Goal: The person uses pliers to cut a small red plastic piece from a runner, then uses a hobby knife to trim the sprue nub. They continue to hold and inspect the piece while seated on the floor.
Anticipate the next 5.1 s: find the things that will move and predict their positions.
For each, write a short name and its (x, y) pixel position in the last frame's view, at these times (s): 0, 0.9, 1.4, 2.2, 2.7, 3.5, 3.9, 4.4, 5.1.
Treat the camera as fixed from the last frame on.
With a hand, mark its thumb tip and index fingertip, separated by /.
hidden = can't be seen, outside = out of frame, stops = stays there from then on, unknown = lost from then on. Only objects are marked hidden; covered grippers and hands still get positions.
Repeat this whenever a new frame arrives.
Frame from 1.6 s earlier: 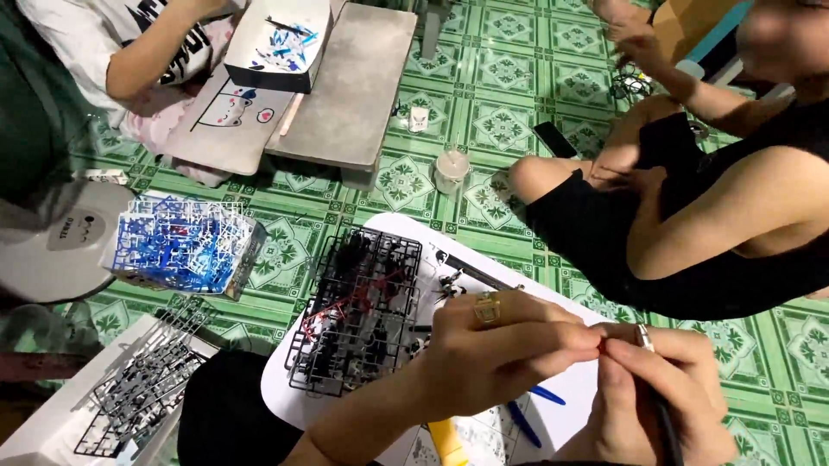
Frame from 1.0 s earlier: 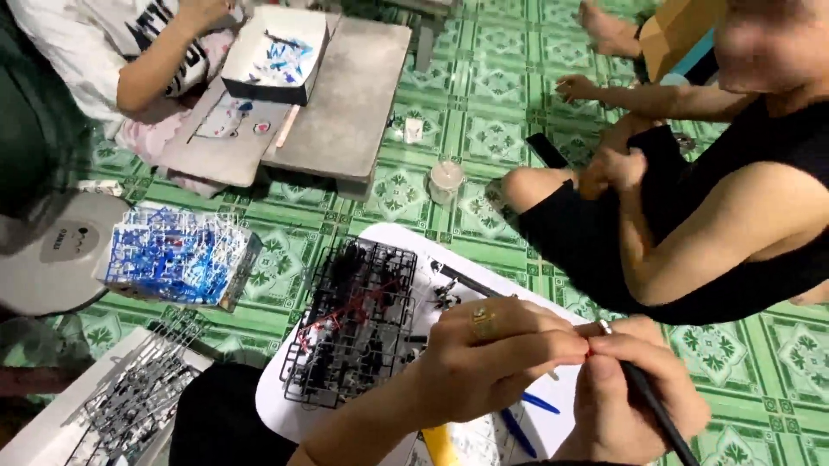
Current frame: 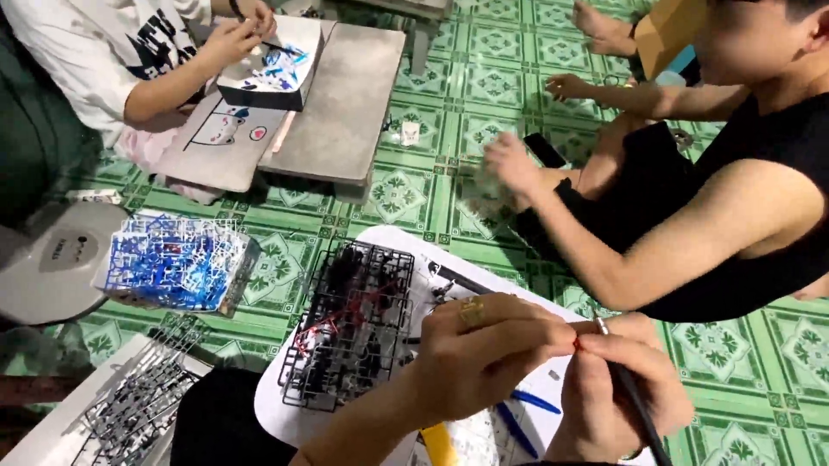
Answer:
small red plastic piece: (576, 343) (581, 349) (586, 357) (590, 360) (595, 375) stops
black-handled hobby knife: (631, 388) (635, 393) (639, 402) (647, 390) (664, 433) (626, 426) (620, 424) (615, 419) (615, 418)
left hand: (562, 341)/(563, 333) (568, 347)/(563, 337) (571, 356)/(573, 344) (578, 366)/(580, 350) (580, 379)/(574, 365) (572, 394)/(563, 372) stops
right hand: (585, 349)/(589, 343) (590, 356)/(598, 346) (594, 368)/(604, 351) (601, 356)/(609, 349) (672, 435)/(655, 409) (656, 435)/(619, 406) (654, 440)/(614, 402) (646, 423)/(606, 405) (648, 414)/(613, 396)

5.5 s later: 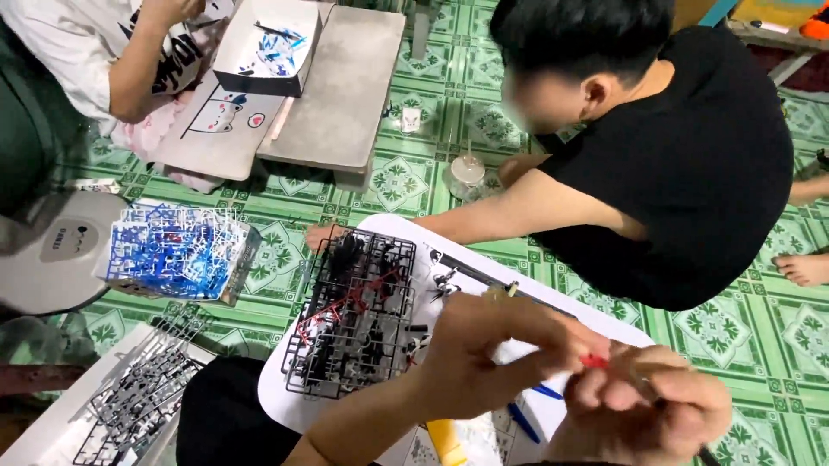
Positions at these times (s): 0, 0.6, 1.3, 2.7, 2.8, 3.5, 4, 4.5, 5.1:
black-handled hobby knife: (663, 408) (665, 425) (660, 429) (649, 423) (644, 425) (646, 423) (646, 424) (648, 428) (653, 428)
left hand: (571, 363)/(569, 356) (568, 359)/(575, 343) (574, 375)/(581, 353) (573, 373)/(569, 349) (571, 377)/(566, 350) (572, 379)/(565, 356) stops
right hand: (692, 410)/(649, 390) (643, 404)/(637, 386) (642, 417)/(630, 392) (638, 433)/(626, 390) (632, 429)/(622, 386) (637, 425)/(629, 381) (636, 421)/(628, 384) (632, 421)/(627, 385) (640, 420)/(633, 384)

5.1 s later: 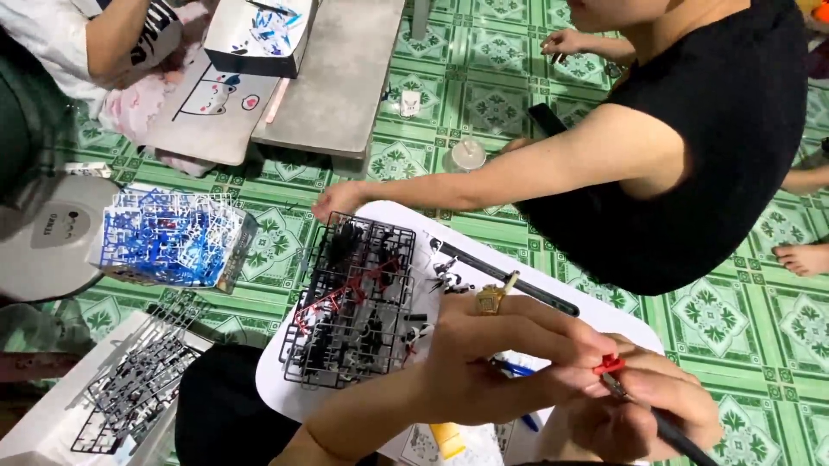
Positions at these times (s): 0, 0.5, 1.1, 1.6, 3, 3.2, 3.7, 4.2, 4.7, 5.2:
black-handled hobby knife: (661, 423) (657, 423) (660, 421) (683, 406) (690, 433) (650, 419) (630, 417) (622, 412) (616, 408) (615, 407)
left hand: (585, 382)/(578, 358) (587, 384)/(578, 360) (582, 381)/(578, 360) (581, 365)/(577, 350) (582, 363)/(578, 352) (586, 370)/(582, 355) (581, 376)/(583, 351) stops
right hand: (648, 416)/(640, 379) (647, 417)/(638, 380) (647, 421)/(637, 383) (652, 387)/(678, 375) (707, 445)/(672, 392) (669, 425)/(643, 390) (649, 427)/(626, 390) (610, 416)/(617, 380) (591, 389)/(626, 375) (598, 376)/(626, 370)

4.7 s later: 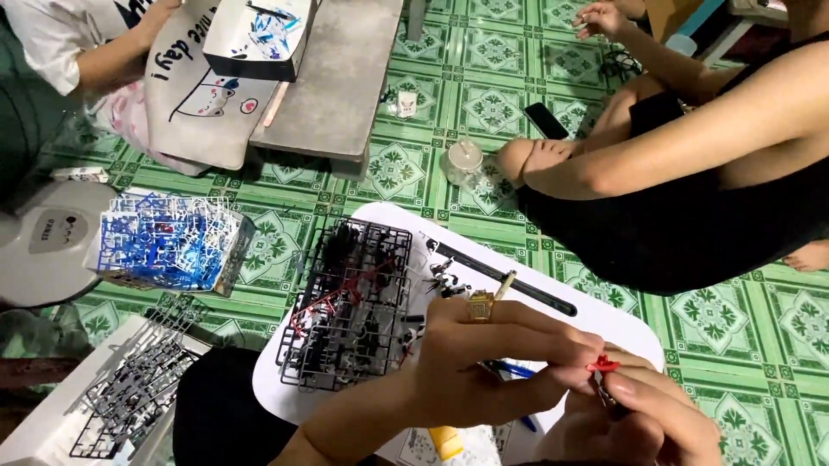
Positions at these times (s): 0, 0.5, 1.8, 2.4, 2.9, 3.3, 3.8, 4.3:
small red plastic piece: (602, 365) (604, 365) (607, 367) (604, 367) (606, 373) (603, 363) (600, 367) (605, 384)
black-handled hobby knife: (615, 409) (615, 409) (617, 411) (610, 409) (638, 422) (667, 416) (668, 419) (666, 424)
left hand: (578, 371)/(581, 351) (578, 376)/(579, 355) (579, 384)/(581, 363) (575, 385)/(578, 364) (572, 380)/(579, 367) (579, 369)/(585, 344) (578, 376)/(582, 352) (585, 389)/(594, 367)
right hand: (590, 390)/(625, 376) (597, 377)/(625, 371) (601, 386)/(628, 373) (592, 400)/(616, 375) (654, 435)/(650, 390) (617, 375)/(626, 358) (594, 381)/(634, 357) (589, 389)/(626, 370)

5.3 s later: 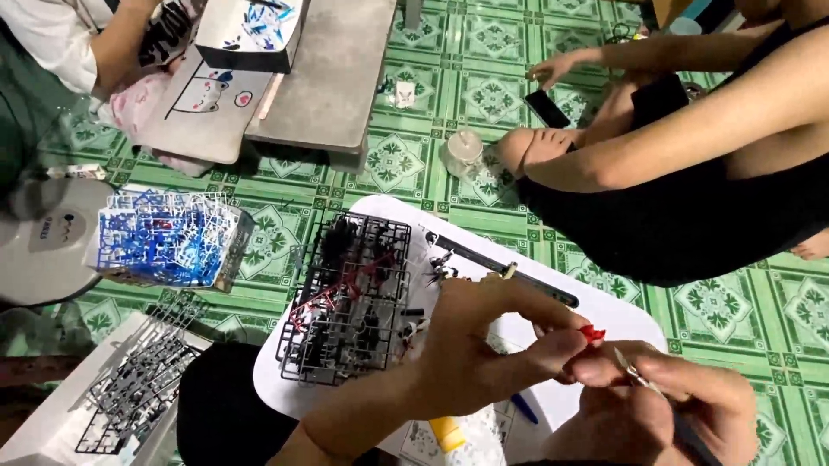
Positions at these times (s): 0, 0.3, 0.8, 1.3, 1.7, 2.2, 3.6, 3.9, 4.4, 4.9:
small red plastic piece: (592, 334) (595, 334) (599, 339) (596, 336) (594, 331) (592, 327) (585, 327) (588, 332) (587, 322) (574, 322)
black-handled hobby knife: (676, 418) (663, 414) (662, 414) (656, 409) (653, 406) (650, 402) (636, 411) (643, 416) (641, 411) (626, 413)
left hand: (572, 344)/(568, 327) (574, 345)/(571, 328) (580, 352)/(578, 333) (575, 347)/(571, 326) (576, 343)/(571, 325) (574, 338)/(572, 316) (576, 351)/(574, 327) (572, 348)/(570, 324) (573, 340)/(569, 308) (569, 344)/(563, 325)
right hand: (652, 390)/(645, 377) (637, 377)/(645, 366) (640, 373)/(645, 366) (631, 370)/(632, 363) (624, 363)/(627, 360) (621, 358)/(623, 356) (619, 380)/(623, 351) (623, 377)/(618, 356) (625, 368)/(618, 348) (608, 386)/(611, 347)

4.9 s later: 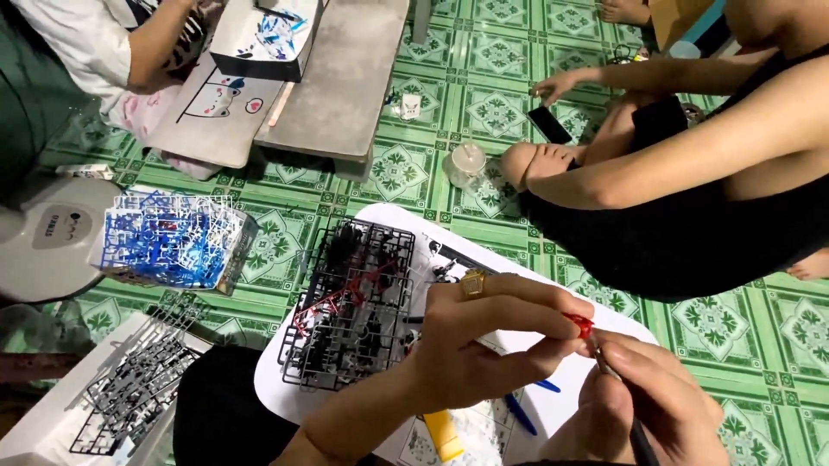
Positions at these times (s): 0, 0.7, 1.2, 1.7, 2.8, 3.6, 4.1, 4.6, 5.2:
small red plastic piece: (579, 324) (578, 322) (577, 330) (576, 326) (593, 345) (596, 346) (605, 359) (603, 357) (596, 352)
black-handled hobby knife: (630, 414) (614, 416) (612, 414) (604, 409) (632, 397) (631, 401) (646, 402) (660, 404) (664, 423)
left hand: (574, 346)/(569, 326) (574, 340)/(570, 323) (568, 344)/(572, 330) (566, 345)/(562, 325) (576, 359)/(573, 335) (574, 359)/(573, 339) (577, 367)/(583, 354) (582, 370)/(584, 346) (573, 360)/(582, 334)
right hand: (612, 387)/(614, 350) (601, 359)/(612, 346) (594, 359)/(609, 347) (587, 362)/(610, 348) (601, 351)/(602, 344) (604, 355)/(613, 342) (618, 363)/(610, 356) (632, 364)/(614, 348) (660, 400)/(654, 388)

